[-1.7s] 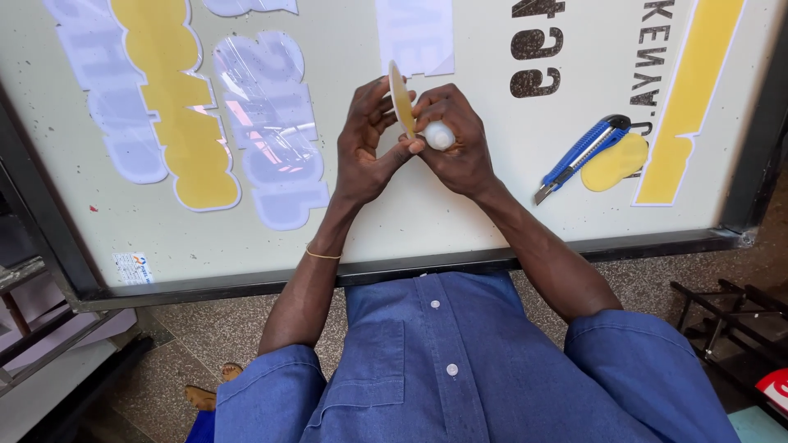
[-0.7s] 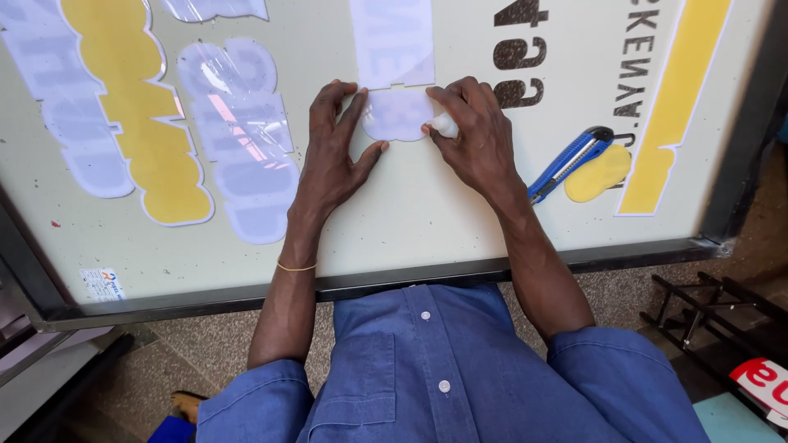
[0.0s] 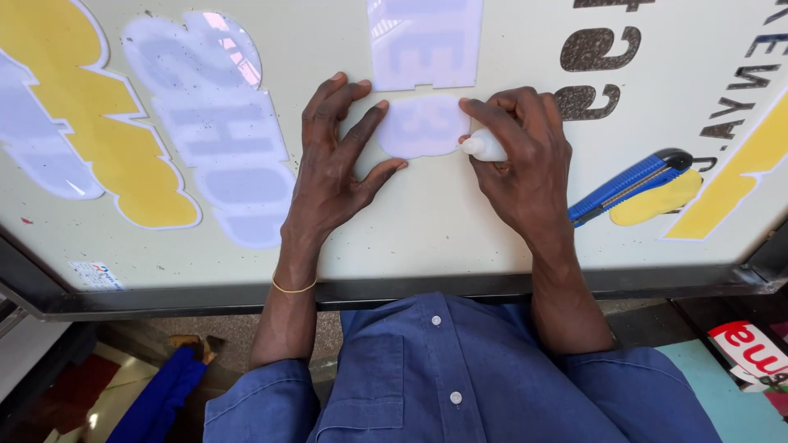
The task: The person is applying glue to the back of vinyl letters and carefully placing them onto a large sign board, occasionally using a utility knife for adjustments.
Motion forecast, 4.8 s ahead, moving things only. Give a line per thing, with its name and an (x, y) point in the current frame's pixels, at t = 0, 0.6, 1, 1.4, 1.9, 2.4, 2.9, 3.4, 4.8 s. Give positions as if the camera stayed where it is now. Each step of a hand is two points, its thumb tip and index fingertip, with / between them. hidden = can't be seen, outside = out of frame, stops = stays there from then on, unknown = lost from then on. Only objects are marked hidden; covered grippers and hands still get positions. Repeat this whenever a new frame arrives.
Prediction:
small white and yellow oval cutout: (424, 126) (425, 124) (425, 130) (422, 129) (423, 124) (438, 121) (441, 113) (437, 124) (427, 121)
small white glue bottle: (485, 145) (476, 145) (476, 140) (482, 123) (479, 118) (479, 120) (679, 94) (671, 75) (671, 75)
blue utility knife: (628, 185) (628, 185) (628, 185) (628, 185) (628, 185) (628, 185) (628, 185) (628, 185) (457, 58)
left hand: (405, 159)/(385, 106) (405, 154)/(391, 106) (405, 161)/(391, 119) (404, 160)/(390, 123) (415, 145)/(381, 99) (391, 141)/(417, 138) (421, 134)/(411, 127) (379, 140)/(394, 148) (417, 150)/(414, 119)
right hand: (479, 135)/(467, 104) (487, 150)/(470, 99) (476, 140)/(468, 105) (464, 132)/(463, 103) (460, 128)/(458, 96) (457, 130)/(457, 98) (641, 76)/(672, 47) (705, 158)/(735, 135) (483, 73)/(471, 41)

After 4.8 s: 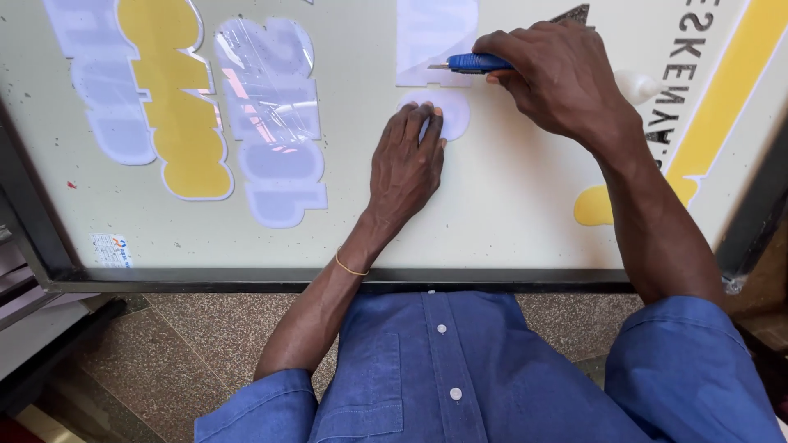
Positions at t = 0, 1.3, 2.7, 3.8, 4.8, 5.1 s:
blue utility knife: (474, 63) (468, 79) (492, 136) (494, 172) (468, 169) (466, 166)
left hand: (438, 140)/(438, 111) (440, 137)/(439, 110) (440, 138)/(439, 113) (425, 135)/(440, 117) (416, 134)/(439, 117) (419, 132)/(440, 117)
right hand: (494, 72)/(485, 48) (502, 81)/(478, 73) (498, 159)/(500, 138) (497, 192)/(500, 158) (480, 184)/(465, 157) (481, 180)/(463, 157)

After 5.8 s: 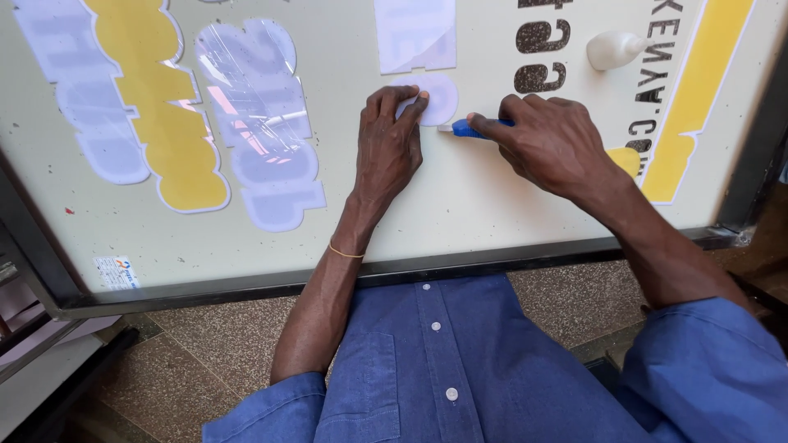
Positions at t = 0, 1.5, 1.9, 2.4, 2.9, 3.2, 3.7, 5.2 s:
small white and yellow oval cutout: (438, 98) (434, 101) (438, 104) (438, 103) (440, 105) (433, 102) (420, 100) (389, 160)
small white glue bottle: (613, 50) (613, 50) (613, 50) (613, 50) (613, 50) (613, 50) (613, 50) (409, 200)
blue utility knife: (474, 128) (401, 205) (385, 200) (372, 220) (360, 238) (482, 210) (539, 198) (545, 242)
left hand: (401, 124)/(425, 95) (398, 126)/(405, 115) (406, 114)/(421, 79) (393, 110)/(417, 90) (391, 111)/(418, 93) (376, 114)/(401, 111) (405, 136)/(388, 94) (361, 174)/(370, 167)
right hand: (505, 138)/(474, 116) (415, 173)/(401, 180) (400, 174)/(393, 179) (388, 177)/(381, 185) (376, 204)/(371, 209) (485, 199)/(470, 175) (537, 201)/(542, 170) (395, 191)/(391, 167)

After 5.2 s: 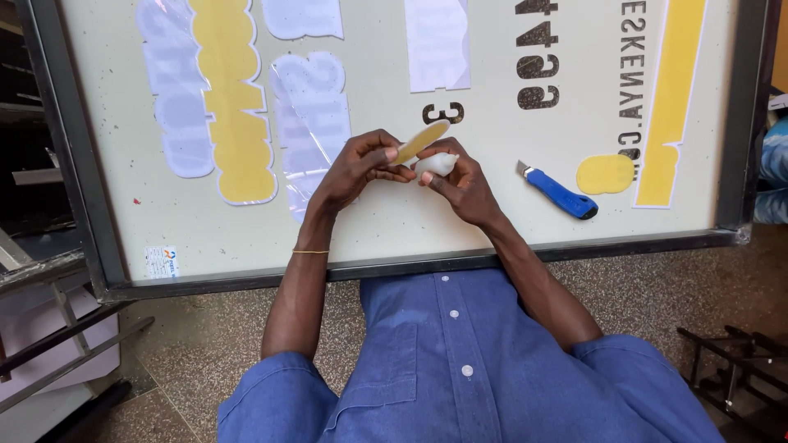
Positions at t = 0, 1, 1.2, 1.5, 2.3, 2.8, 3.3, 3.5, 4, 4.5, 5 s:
small white and yellow oval cutout: (419, 143) (340, 42) (341, 49) (343, 51) (384, 72) (383, 74) (387, 77) (385, 77) (385, 75) (387, 75) (394, 74)
small white glue bottle: (437, 165) (483, 101) (472, 99) (461, 96) (459, 99) (479, 94) (492, 101) (492, 110) (483, 121) (468, 124) (450, 126)
left hand: (396, 151)/(401, 153) (324, 72)/(341, 47) (329, 80)/(340, 56) (331, 81)/(343, 56) (383, 102)/(369, 66) (381, 104)/(366, 68) (385, 107)/(372, 71) (383, 106)/(370, 69) (383, 103)/(369, 67) (383, 104)/(370, 69) (390, 103)/(378, 71)
right hand: (422, 173)/(419, 155) (473, 107)/(494, 96) (462, 105)/(476, 89) (456, 96)/(464, 85) (455, 101)/(460, 89) (470, 95)/(478, 84) (485, 100)/(493, 91) (484, 111)/(493, 101) (474, 123)/(484, 112) (460, 124)/(469, 116) (444, 128)/(454, 118)

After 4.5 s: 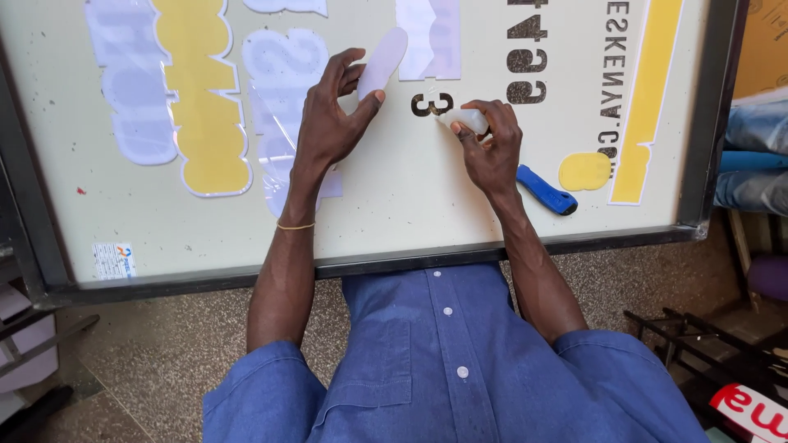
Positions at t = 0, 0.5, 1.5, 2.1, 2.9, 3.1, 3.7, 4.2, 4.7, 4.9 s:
small white glue bottle: (467, 121) (449, 122) (435, 96) (442, 91) (460, 100) (455, 102) (476, 95) (476, 105) (471, 97) (477, 94)
right hand: (454, 119)/(463, 111) (439, 122)/(448, 112) (420, 96)/(431, 86) (428, 89)/(439, 80) (447, 98)/(458, 88) (442, 101)/(454, 91) (465, 95)/(476, 85) (462, 101)/(474, 94) (458, 95)/(471, 88) (465, 94)/(477, 87)

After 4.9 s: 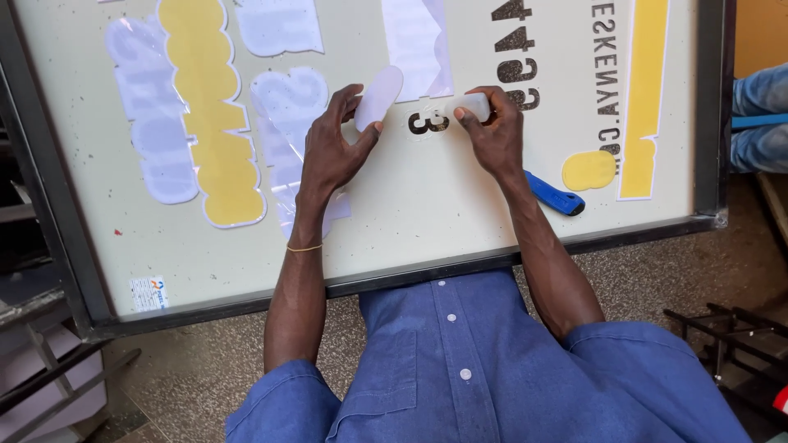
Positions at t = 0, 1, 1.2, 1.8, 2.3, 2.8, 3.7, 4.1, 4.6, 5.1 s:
small white and yellow oval cutout: (378, 98) (362, 82) (355, 81) (428, 70) (442, 137) (449, 173) (426, 110) (429, 108) (428, 107) (430, 101)
small white glue bottle: (469, 107) (557, 92) (559, 94) stops
left hand: (377, 127)/(361, 89) (329, 102)/(358, 77) (317, 100)/(361, 81) (416, 99)/(426, 81) (437, 172)/(428, 115) (433, 194)/(447, 146) (413, 136)/(400, 98) (409, 128)/(400, 102) (405, 120)/(400, 100) (404, 115)/(402, 92)
right hand: (457, 109)/(468, 101) (542, 100)/(571, 82) (545, 101)/(577, 89) (439, 145)/(474, 89) (466, 153)/(487, 93) (465, 201)/(462, 145) (437, 135)/(445, 88) (437, 133)/(447, 85) (440, 130)/(448, 84) (447, 120)/(450, 81)

